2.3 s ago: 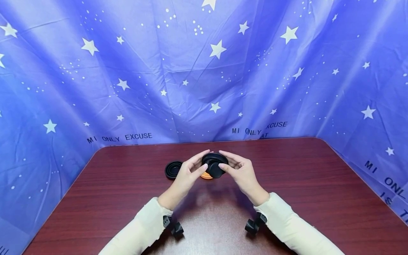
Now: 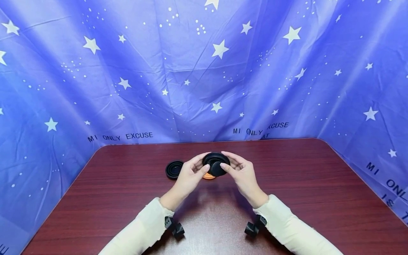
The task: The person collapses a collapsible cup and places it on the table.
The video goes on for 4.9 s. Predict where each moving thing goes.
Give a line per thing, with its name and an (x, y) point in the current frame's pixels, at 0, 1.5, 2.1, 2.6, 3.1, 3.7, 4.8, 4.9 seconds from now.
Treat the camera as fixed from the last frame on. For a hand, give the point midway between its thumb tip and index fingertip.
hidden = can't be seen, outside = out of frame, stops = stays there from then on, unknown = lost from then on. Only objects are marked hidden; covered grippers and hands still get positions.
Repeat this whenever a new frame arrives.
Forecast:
right hand: (224, 159) (225, 159) (221, 162) (218, 166) (224, 160) (223, 161) (223, 166) (223, 166)

